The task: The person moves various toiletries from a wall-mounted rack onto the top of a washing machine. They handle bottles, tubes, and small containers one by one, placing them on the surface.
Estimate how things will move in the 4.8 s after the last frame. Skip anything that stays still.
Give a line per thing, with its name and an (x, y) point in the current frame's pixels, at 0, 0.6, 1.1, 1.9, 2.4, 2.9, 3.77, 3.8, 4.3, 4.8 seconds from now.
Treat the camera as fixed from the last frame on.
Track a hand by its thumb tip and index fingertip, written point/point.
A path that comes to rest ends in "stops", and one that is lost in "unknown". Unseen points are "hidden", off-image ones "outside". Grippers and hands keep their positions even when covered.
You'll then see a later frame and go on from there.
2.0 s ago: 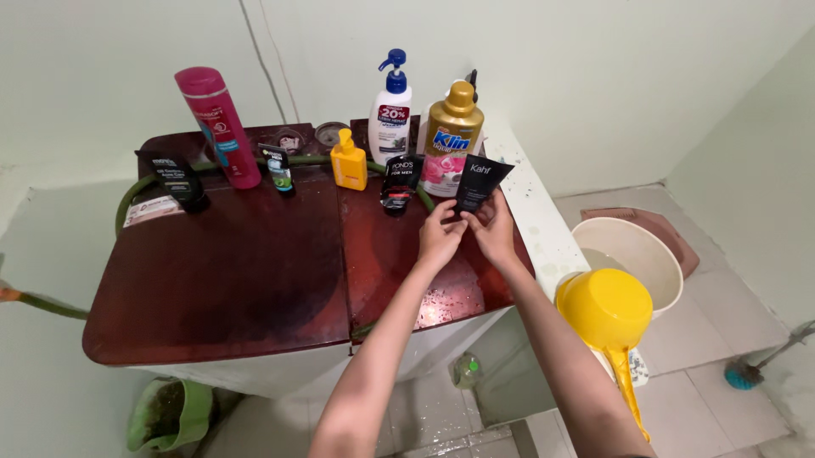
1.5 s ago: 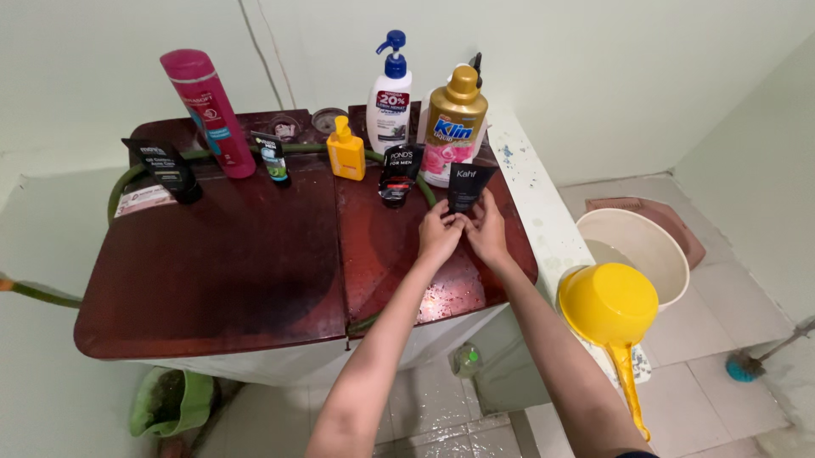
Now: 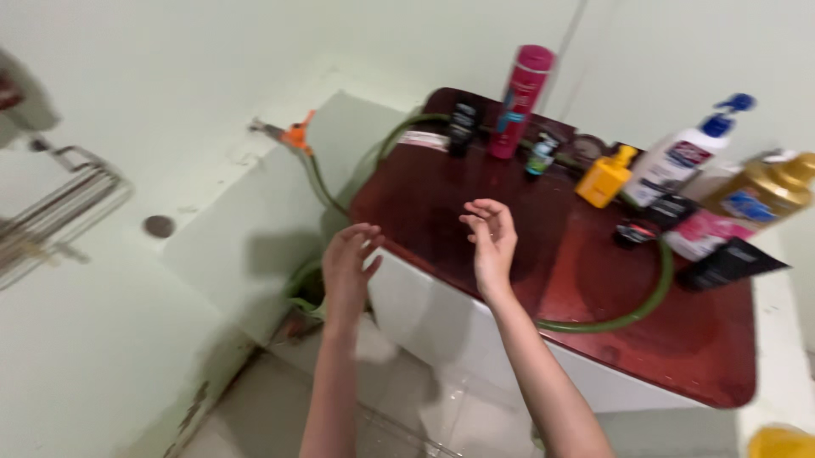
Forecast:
small grey bottle with yellow nozzle: hidden outside outside outside outside (68, 199) (320, 201) (331, 199) (511, 191) (559, 191)
left hand: (357, 232)/(366, 227) (37, 321)/(54, 308) outside outside outside (65, 249)/(72, 240) (321, 219)/(323, 208) (331, 218)/(333, 207) (490, 212)/(489, 208) (542, 204)/(545, 202)
right hand: (476, 217)/(478, 204) (201, 242)/(201, 233) (44, 243)/(37, 237) outside (4, 192)/(19, 193) (90, 191)/(94, 185) (321, 208)/(342, 197) (332, 207)/(353, 197) (502, 196)/(524, 199) (549, 192)/(569, 204)

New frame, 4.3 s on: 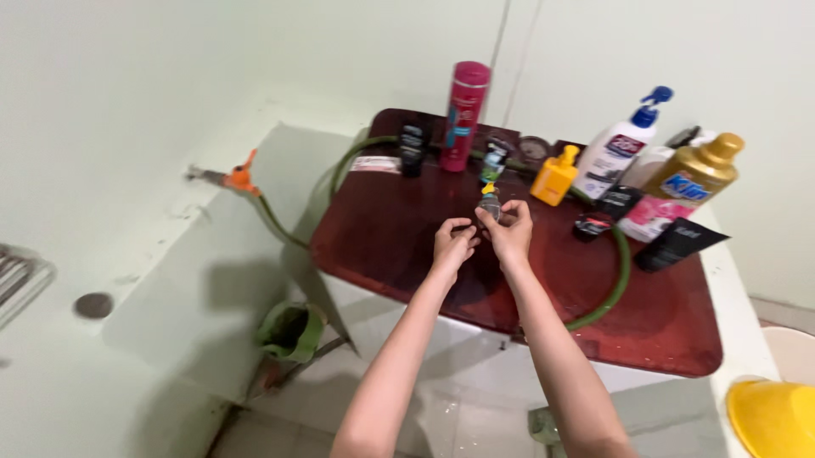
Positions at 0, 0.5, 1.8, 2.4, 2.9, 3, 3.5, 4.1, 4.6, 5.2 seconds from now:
small grey bottle with yellow nozzle: (490, 206) (531, 197) (523, 177) stops
small brown bottle with blue cap: outside outside outside outside outside outside outside outside outside (229, 219)
left hand: (472, 228)/(470, 222) (519, 209)/(521, 205) (445, 202)/(448, 197) (189, 323)/(196, 320) outside outside outside outside outside (251, 249)/(259, 239)
right hand: (481, 211)/(503, 210) (524, 196)/(545, 205) (462, 183)/(455, 180) (211, 289)/(201, 285) outside outside outside outside outside (229, 231)/(236, 222)

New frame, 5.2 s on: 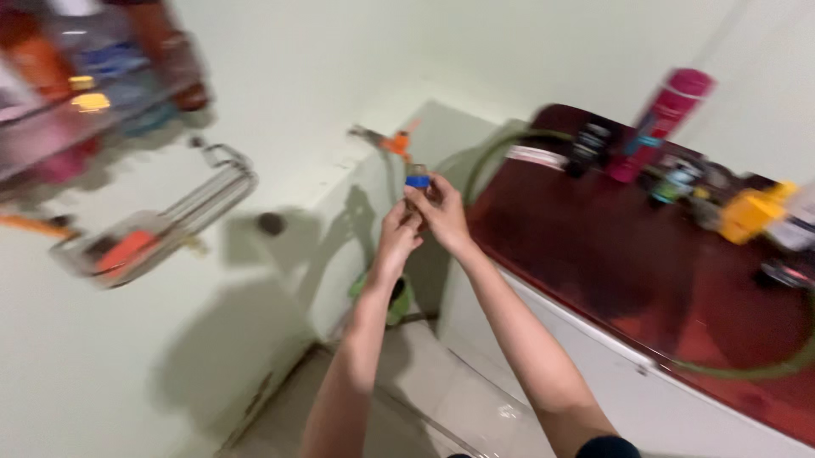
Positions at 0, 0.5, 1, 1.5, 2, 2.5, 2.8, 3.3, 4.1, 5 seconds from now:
small brown bottle with blue cap: (416, 179) (633, 204) (739, 244) (753, 241) stops
clear soap dish with orange soap: (122, 251) (122, 251) (122, 251) (122, 251) (122, 251) (122, 251) (122, 251) (122, 251) (119, 251) (137, 219)
left hand: (417, 212)/(422, 204) (597, 235)/(591, 226) (693, 264)/(695, 253) (684, 263)/(693, 250) (666, 231)/(667, 216) (506, 198)/(510, 187) (359, 234)/(367, 220) (114, 309)/(126, 290) (81, 283)/(62, 279) (99, 273)/(73, 271)
right hand: (410, 190)/(414, 183) (616, 207)/(636, 221) (706, 256)/(713, 261) (694, 264)/(726, 249) (704, 237)/(718, 222) (604, 196)/(607, 177) (494, 181)/(490, 163) (267, 195)/(254, 189) (138, 220)/(137, 212) (168, 194)/(173, 194)

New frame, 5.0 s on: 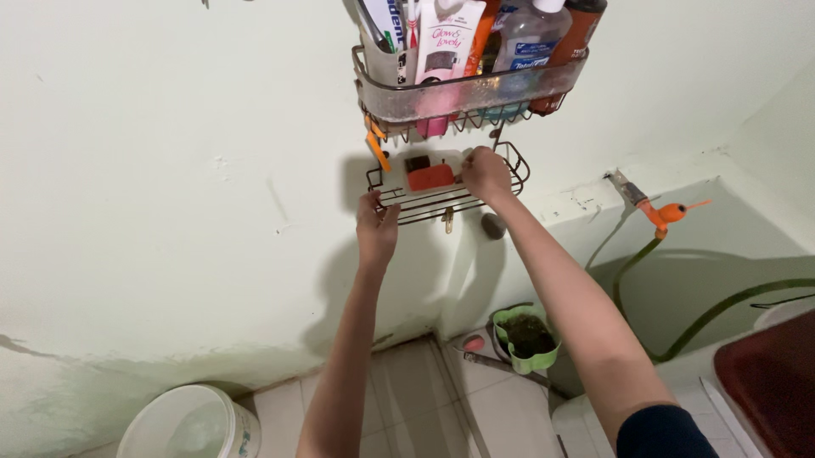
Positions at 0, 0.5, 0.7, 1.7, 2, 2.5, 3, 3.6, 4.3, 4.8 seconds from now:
clear soap dish with orange soap: (430, 173) (460, 174) (481, 185) outside outside outside outside outside outside outside
left hand: (395, 205)/(379, 192) (423, 214)/(417, 203) (459, 222)/(448, 211) (794, 358)/(770, 323) outside outside outside outside outside outside
right hand: (467, 167)/(468, 168) (503, 172)/(503, 174) (526, 188)/(524, 190) outside outside outside outside outside outside outside

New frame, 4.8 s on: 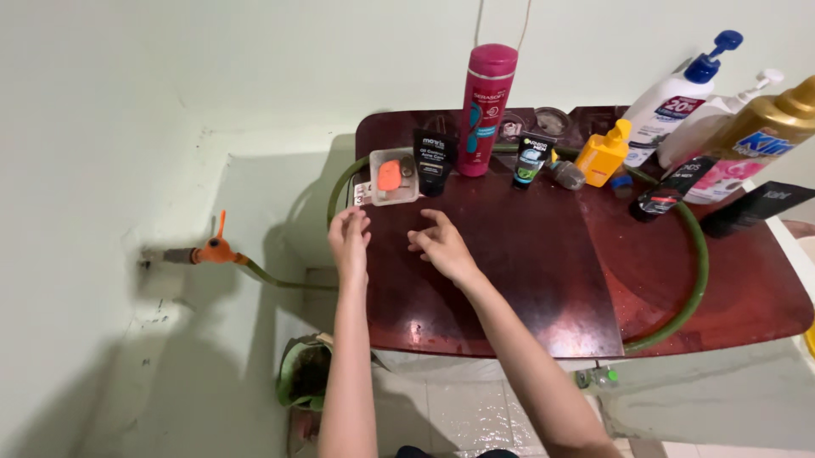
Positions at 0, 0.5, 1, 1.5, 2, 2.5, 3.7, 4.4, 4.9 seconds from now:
left hand: (358, 214)/(358, 210) (364, 271)/(362, 269) (275, 415)/(284, 400) outside outside outside unknown
right hand: (412, 233)/(423, 211) (475, 247)/(453, 229) (433, 299)/(406, 286) (290, 396)/(265, 388) outside outside unknown

